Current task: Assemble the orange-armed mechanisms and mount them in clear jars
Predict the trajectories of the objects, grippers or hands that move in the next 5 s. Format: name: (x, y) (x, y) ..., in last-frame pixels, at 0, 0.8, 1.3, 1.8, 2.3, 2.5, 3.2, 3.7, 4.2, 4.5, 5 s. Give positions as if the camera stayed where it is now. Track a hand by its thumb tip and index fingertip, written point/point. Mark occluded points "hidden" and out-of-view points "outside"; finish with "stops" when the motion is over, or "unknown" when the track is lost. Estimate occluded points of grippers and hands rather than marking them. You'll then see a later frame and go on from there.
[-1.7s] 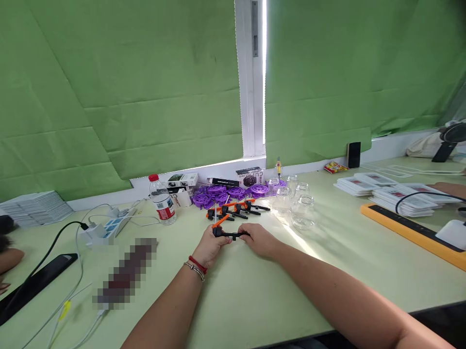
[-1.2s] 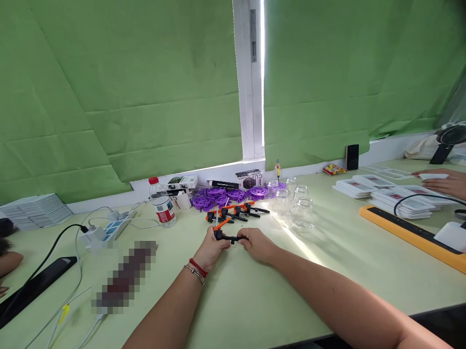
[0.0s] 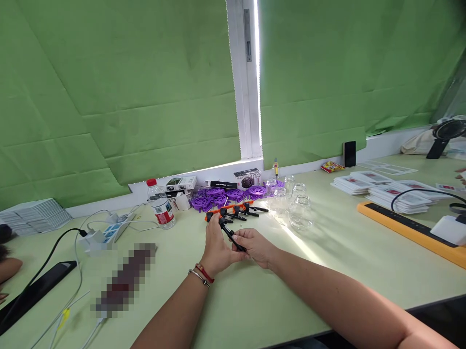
black mechanism with orange arm: (227, 233) (225, 234) (229, 250) (230, 253) stops
left hand: (242, 252)/(222, 215) (241, 246)/(223, 216) (225, 224)/(232, 235) (227, 224)/(234, 238) (228, 225)/(238, 238) stops
right hand: (230, 236)/(235, 244) (236, 226)/(235, 234) (244, 227)/(240, 225) (244, 227)/(243, 229) (232, 238)/(231, 240) (232, 238)/(231, 241) (230, 242)/(233, 243) (232, 249)/(235, 243) (233, 252)/(237, 242) (232, 250)/(237, 242) (232, 248)/(238, 242)

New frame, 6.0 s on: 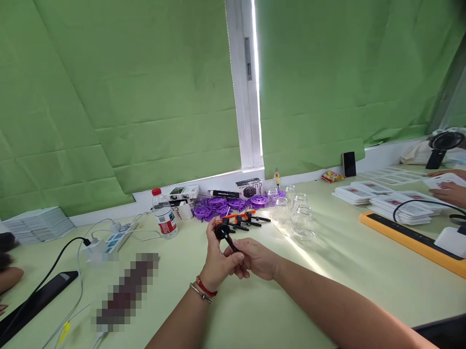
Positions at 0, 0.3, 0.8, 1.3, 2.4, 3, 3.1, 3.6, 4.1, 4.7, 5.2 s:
black mechanism with orange arm: (225, 235) (225, 233) (221, 241) (197, 238) (201, 233) stops
left hand: (242, 251)/(218, 220) (235, 243)/(218, 222) (221, 232)/(217, 237) unknown
right hand: (233, 239)/(226, 258) (236, 248)/(237, 255) (237, 247)/(233, 246) (218, 242)/(216, 244) (257, 235)/(254, 221) (263, 240)/(269, 224) (263, 240)/(269, 224) (264, 239)/(270, 224) (267, 226)/(259, 215) (269, 223)/(263, 224) (266, 227)/(257, 222)

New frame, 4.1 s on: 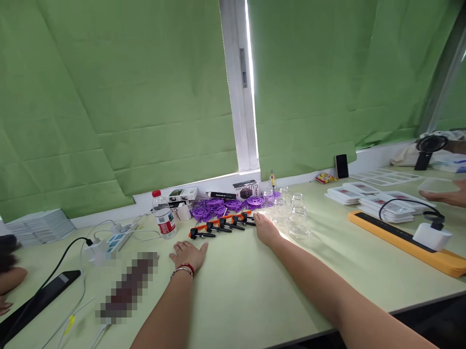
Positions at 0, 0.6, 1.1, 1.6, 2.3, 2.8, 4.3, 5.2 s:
black mechanism with orange arm: (248, 217) (248, 217) (244, 217) (228, 244) (216, 237) (214, 237) (225, 245) (223, 245)
clear jar: (298, 222) (298, 222) (298, 222) (298, 222) (297, 226) (272, 224) (240, 245) (238, 243)
left hand: (204, 242)/(184, 242) (205, 241)/(184, 242) (202, 239)/(189, 243) (231, 240)/(225, 246) (216, 233)/(214, 240) (213, 232)/(213, 238) (219, 236)/(220, 246) (217, 235)/(219, 246)
right hand: (262, 225)/(255, 216) (264, 223)/(258, 224) (261, 226)/(252, 222) (250, 250)/(242, 241) (291, 233)/(304, 218) (274, 235)/(271, 214) (251, 254)/(242, 227) (245, 248)/(245, 230)

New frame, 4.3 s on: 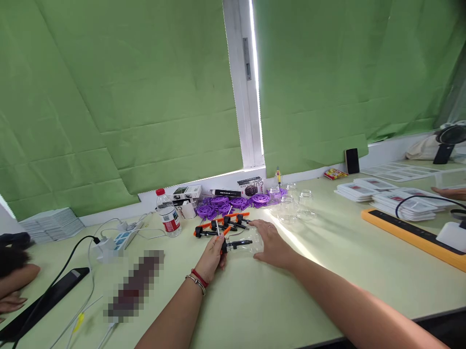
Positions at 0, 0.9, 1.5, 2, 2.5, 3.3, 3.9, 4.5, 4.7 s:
right hand: (258, 254)/(248, 225) (252, 247)/(251, 229) (256, 253)/(247, 229) (254, 249)/(249, 223) (256, 251)/(251, 220) (256, 234)/(251, 220) (256, 239)/(249, 227) (256, 251)/(249, 227) (255, 243)/(249, 226)

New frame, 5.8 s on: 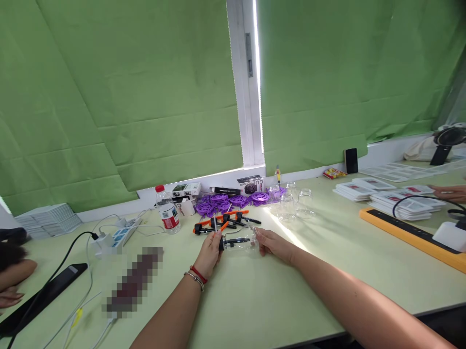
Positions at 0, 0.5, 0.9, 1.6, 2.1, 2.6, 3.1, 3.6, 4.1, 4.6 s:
right hand: (255, 233)/(248, 229) (254, 244)/(249, 222) (254, 242)/(251, 221) (254, 239)/(248, 223) (255, 246)/(249, 220) (254, 236)/(247, 224) (255, 245)/(248, 222) (256, 231)/(249, 222) (255, 245)/(249, 222) (254, 241)/(249, 223)

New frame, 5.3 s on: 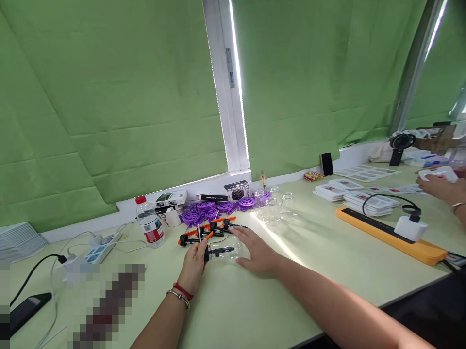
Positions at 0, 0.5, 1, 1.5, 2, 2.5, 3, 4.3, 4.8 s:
black mechanism with orange arm: (214, 252) (237, 221) (314, 205) (309, 205) stops
black mechanism with orange arm: (231, 224) (231, 224) (231, 224) (231, 224) (231, 224) (231, 224) (236, 228) (206, 247) (205, 243)
clear jar: (229, 250) (250, 228) (312, 221) (309, 220) (309, 220) (305, 220) stops
clear jar: (271, 211) (271, 211) (271, 211) (271, 211) (271, 211) (271, 211) (271, 211) (269, 213) (258, 216)
left hand: (207, 237)/(208, 249) (206, 240)/(206, 243) (206, 244)/(199, 241) (204, 249)/(197, 246) (209, 258)/(200, 251) (217, 260)/(204, 248) (226, 265)/(215, 248) (196, 237)/(203, 245) (197, 236)/(202, 243)
right hand: (238, 263)/(230, 230) (246, 241)/(246, 215) (301, 225)/(311, 215) (304, 228)/(311, 215) (302, 225)/(316, 204) (244, 233)/(237, 221) (248, 228)/(243, 229) (263, 220)/(275, 204) (258, 228)/(258, 209)

